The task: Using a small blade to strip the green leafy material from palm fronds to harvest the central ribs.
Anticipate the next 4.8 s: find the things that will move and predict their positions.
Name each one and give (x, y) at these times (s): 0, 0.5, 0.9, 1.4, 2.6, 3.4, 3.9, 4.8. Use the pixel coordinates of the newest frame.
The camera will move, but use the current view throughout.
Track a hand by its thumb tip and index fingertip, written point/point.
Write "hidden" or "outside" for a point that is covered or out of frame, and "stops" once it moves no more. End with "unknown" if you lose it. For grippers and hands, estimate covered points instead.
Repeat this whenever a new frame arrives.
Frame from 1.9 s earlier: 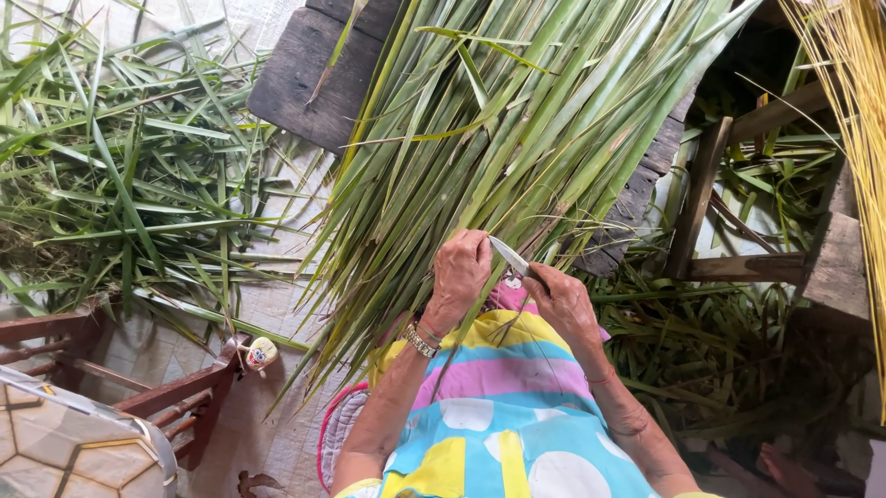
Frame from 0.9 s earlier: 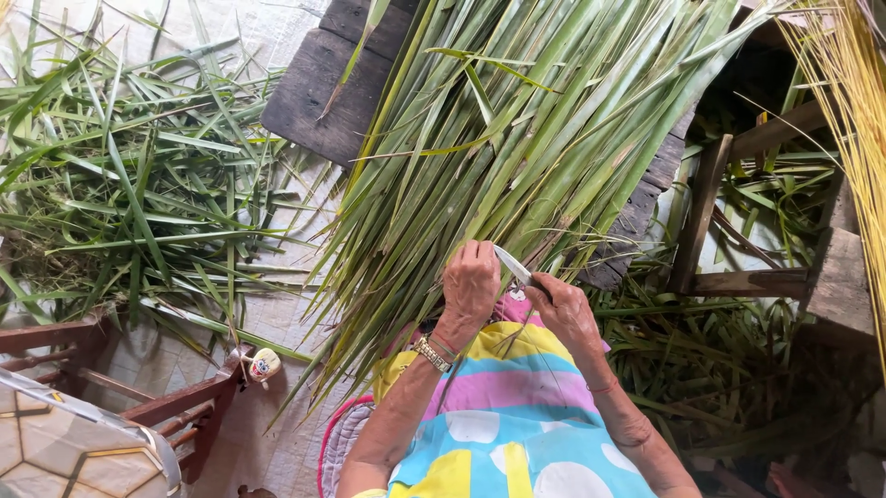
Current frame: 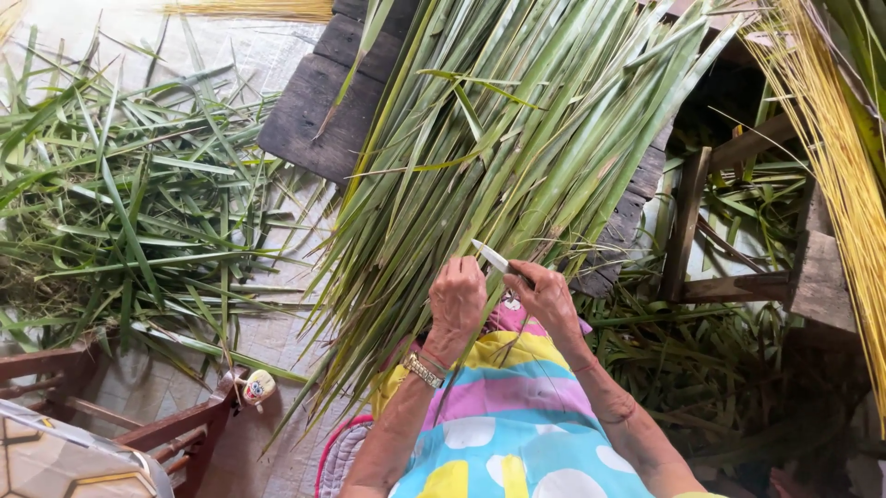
small knife with purple handle: (507, 266) (547, 203) (582, 193) (670, 192) (602, 315) (586, 286) (575, 303) (582, 284)
long palm leaflet with central rib: (496, 238) (529, 223) (562, 201) (565, 207) (536, 166) (566, 272) (553, 270) (556, 265)
left hand: (472, 266)/(472, 267) (456, 293)/(458, 294) (461, 288)/(461, 281) (391, 281)/(392, 281) (576, 263)/(575, 267) (572, 270)/(571, 277) (549, 275)/(557, 272) (542, 287)/(546, 295)
right hand: (503, 279)/(507, 266) (545, 209)/(549, 202) (577, 203)/(583, 192) (670, 186)/(672, 179) (606, 264)/(610, 274) (582, 277)/(573, 253) (564, 280)/(555, 253) (576, 257)/(573, 238)

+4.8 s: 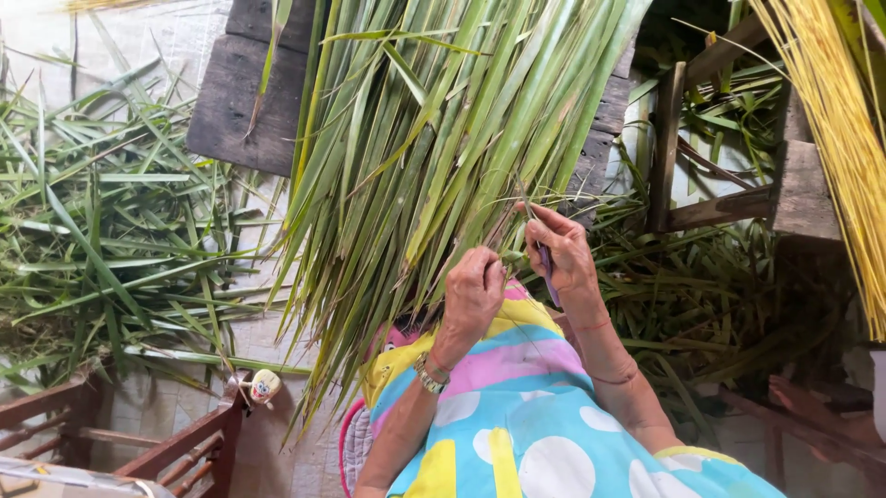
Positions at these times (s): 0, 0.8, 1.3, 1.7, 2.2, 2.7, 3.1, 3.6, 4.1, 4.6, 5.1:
small knife with purple handle: (541, 249) (580, 227) (587, 226) (614, 214) (556, 245) (494, 258) (499, 254) (540, 235) (535, 247) (536, 251) (545, 240)
long palm leaflet with central rib: (509, 235) (506, 236) (502, 239) (477, 254) (442, 245) (470, 231) (480, 243) (499, 241) (483, 258) (496, 256) (497, 261)
left hand: (496, 261)/(501, 269) (452, 300)/(456, 308) (430, 304)/(434, 310) (369, 331)/(371, 329) (435, 251)/(438, 254) (480, 242)/(481, 250) (491, 245)/(491, 258) (475, 291)/(477, 299) (456, 297)/(460, 304) (463, 306)/(468, 315) (457, 325)/(457, 329)
right hand: (530, 222)/(525, 203) (578, 189)/(574, 174) (590, 185)/(585, 170) (622, 176)/(616, 159) (548, 230)/(543, 208) (494, 269)/(490, 233) (502, 264)/(500, 237) (536, 211)/(532, 189) (524, 221)/(521, 200) (528, 224)/(520, 216) (539, 215)/(531, 204)

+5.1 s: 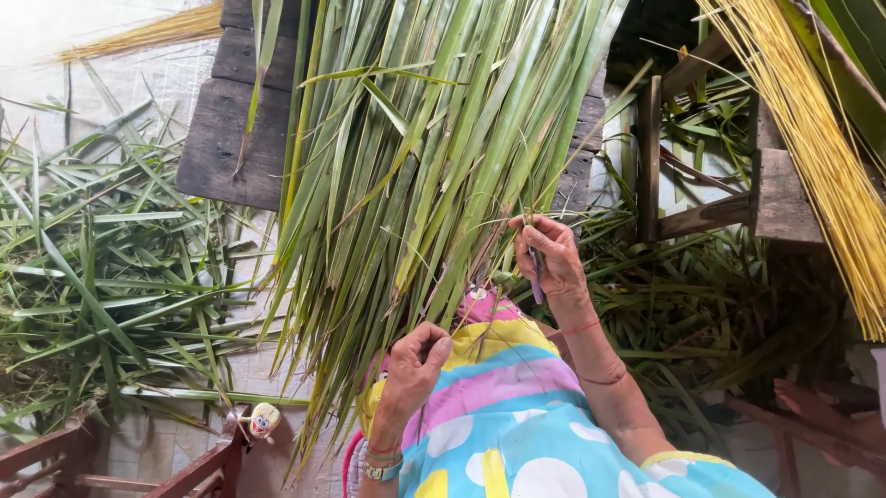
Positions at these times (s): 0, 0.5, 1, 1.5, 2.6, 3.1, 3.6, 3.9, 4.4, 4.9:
small knife with purple handle: (533, 256) (560, 238) (574, 230) (616, 212) (509, 268) (530, 254) (543, 246) (575, 226) (647, 204) (612, 246)
long palm leaflet with central rib: (487, 279) (494, 276) (491, 276) (491, 278) (481, 290) (488, 293) (492, 292) (500, 285) (505, 276) (448, 311)
left hand: (451, 345)/(452, 349) (442, 356)/(441, 363) (413, 372)/(415, 376) (375, 390)/(377, 393) (452, 322)/(458, 333) (449, 347)/(451, 353) (447, 352)/(449, 362) (439, 355)/(441, 367) (414, 355)/(416, 366) (434, 327)/(442, 341)
right hand: (526, 232)/(517, 221) (558, 212)/(549, 202) (574, 200)/(565, 191) (625, 170)/(615, 168) (507, 274)/(505, 259) (527, 253)/(517, 241) (543, 242)/(543, 233) (570, 210)/(561, 200) (652, 161)/(651, 159) (603, 210)/(604, 197)

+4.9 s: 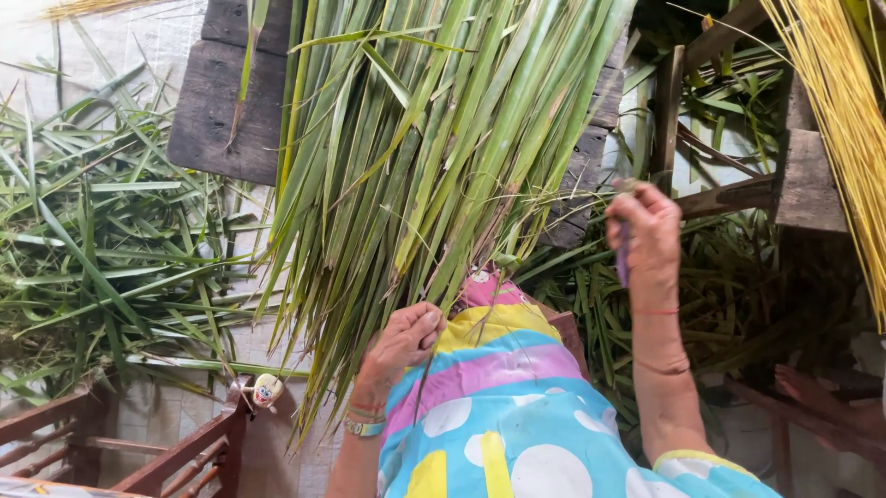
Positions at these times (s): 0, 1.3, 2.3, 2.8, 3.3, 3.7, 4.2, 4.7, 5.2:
small knife with purple handle: (623, 235) (504, 279) (524, 268) (571, 247) (605, 226) (630, 213) (584, 270) (516, 255) (511, 262)
long palm leaflet with central rib: (450, 297) (496, 268) (498, 273) (503, 265) (500, 277) (378, 279) (395, 276) (482, 271) (481, 265)
left hand: (436, 313)/(443, 327) (490, 278)/(497, 287) (479, 293)/(487, 306) (451, 339)/(453, 346) (408, 366)/(415, 372) (370, 347)/(375, 343) (431, 240)/(441, 236) (483, 279)/(477, 276) (475, 270)/(481, 274)
right hand: (615, 197)/(617, 183) (500, 282)/(500, 275) (518, 263)/(517, 258) (564, 222)/(550, 206) (607, 184)/(593, 173) (630, 194)/(643, 184) (578, 249)/(572, 238) (509, 235)/(500, 225) (504, 256)/(496, 232)

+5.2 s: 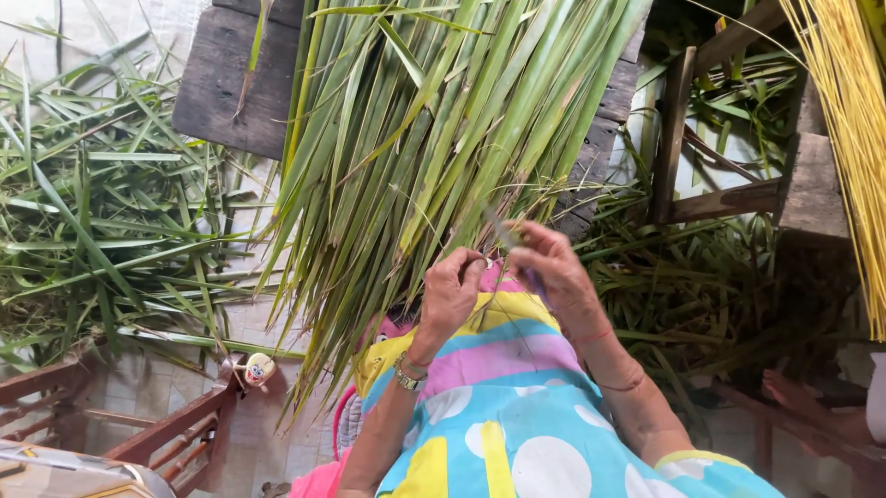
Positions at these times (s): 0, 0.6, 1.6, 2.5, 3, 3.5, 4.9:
small knife with purple handle: (518, 256) (535, 249) (517, 256) (489, 272) (536, 256) (565, 220) (538, 243)
long palm leaflet with central rib: (487, 257) (503, 261) (501, 262) (476, 273) (487, 274) (344, 313) hidden
left hand: (481, 262)/(487, 267) (481, 281)/(490, 290) (488, 269)/(498, 282) (476, 280)/(479, 288) (460, 307)/(464, 315) (339, 314)/(348, 331) (256, 277)/(254, 272)
right hand: (511, 249)/(504, 225) (526, 244)/(523, 228) (513, 258)/(512, 249) (484, 278)/(481, 270) (530, 229)/(520, 219) (569, 187)/(561, 175) (531, 221)/(527, 217)

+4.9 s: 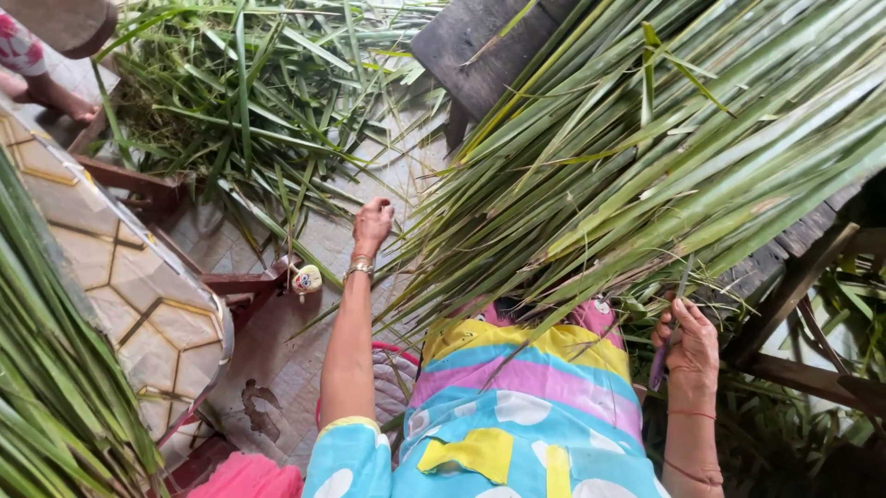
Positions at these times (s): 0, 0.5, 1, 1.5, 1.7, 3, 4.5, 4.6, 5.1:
small knife with purple handle: (673, 321) (666, 303) (655, 288) (647, 291) (650, 280) (856, 352) (602, 300) stops
green palm leaf strip: hidden hidden hidden (602, 151) (630, 204) outside hidden hidden hidden
left hand: (392, 205)/(391, 200) (492, 189)/(486, 197) (588, 307)/(587, 305) (563, 231)/(558, 246) (584, 356)/(587, 365) (559, 258)/(540, 233) (584, 257)/(580, 259) stops
right hand: (679, 298)/(675, 292) (666, 297)/(669, 280) (645, 273)/(635, 263) (641, 279)/(632, 270) (644, 265)/(633, 261) outside (603, 313)/(595, 314) (605, 313)/(597, 314) (603, 306)/(597, 304)

